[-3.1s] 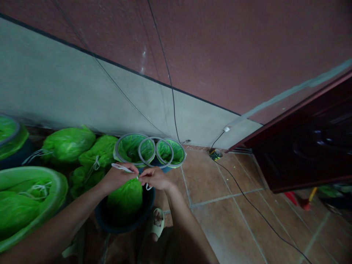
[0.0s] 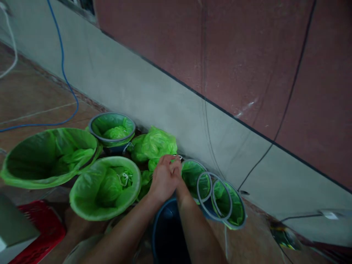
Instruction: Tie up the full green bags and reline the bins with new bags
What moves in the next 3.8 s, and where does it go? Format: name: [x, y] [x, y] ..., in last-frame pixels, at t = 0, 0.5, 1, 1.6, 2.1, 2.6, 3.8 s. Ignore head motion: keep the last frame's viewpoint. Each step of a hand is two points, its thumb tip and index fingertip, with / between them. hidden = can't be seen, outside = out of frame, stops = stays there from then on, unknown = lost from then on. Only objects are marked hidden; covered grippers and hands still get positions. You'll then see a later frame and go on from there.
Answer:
empty green bin liner: hidden hidden [147, 188] [172, 176] [200, 200] [226, 221] [212, 219]
left hand: [177, 168]/[178, 159] [152, 151]/[148, 146] [155, 152]/[152, 149] [177, 183]/[175, 168] [213, 201]/[206, 196] [187, 182]/[178, 181] [207, 206]/[212, 199]

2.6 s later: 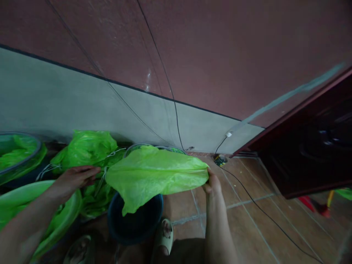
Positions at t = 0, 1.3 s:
empty green bin liner: [154, 176] [140, 182]
left hand: [103, 167]/[99, 171] [126, 175]/[132, 168]
right hand: [204, 168]/[201, 167] [164, 175]/[159, 172]

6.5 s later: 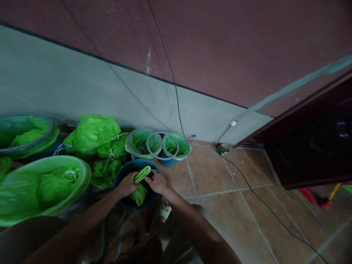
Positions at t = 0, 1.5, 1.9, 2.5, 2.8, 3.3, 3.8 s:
right hand: [144, 180]/[149, 173] [148, 174]/[147, 175] [161, 180]/[160, 177] [154, 177]/[153, 179] [155, 172]/[152, 172] unknown

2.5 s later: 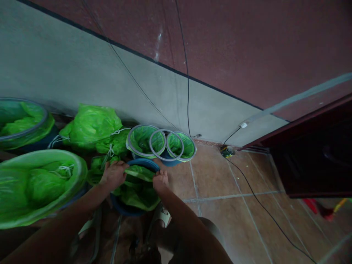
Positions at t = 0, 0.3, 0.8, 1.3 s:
left hand: [125, 174]/[130, 170] [135, 177]/[138, 176] [135, 173]/[140, 174] [136, 167]/[136, 170]
right hand: [155, 180]/[153, 181] [156, 175]/[153, 174] unknown

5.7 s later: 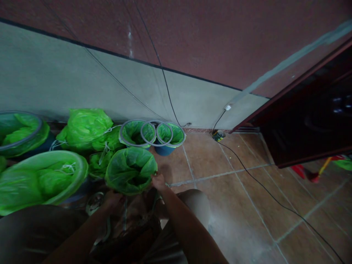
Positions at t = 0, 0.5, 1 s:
left hand: [124, 194]/[122, 195] [103, 173]/[98, 176] [120, 165]/[122, 160]

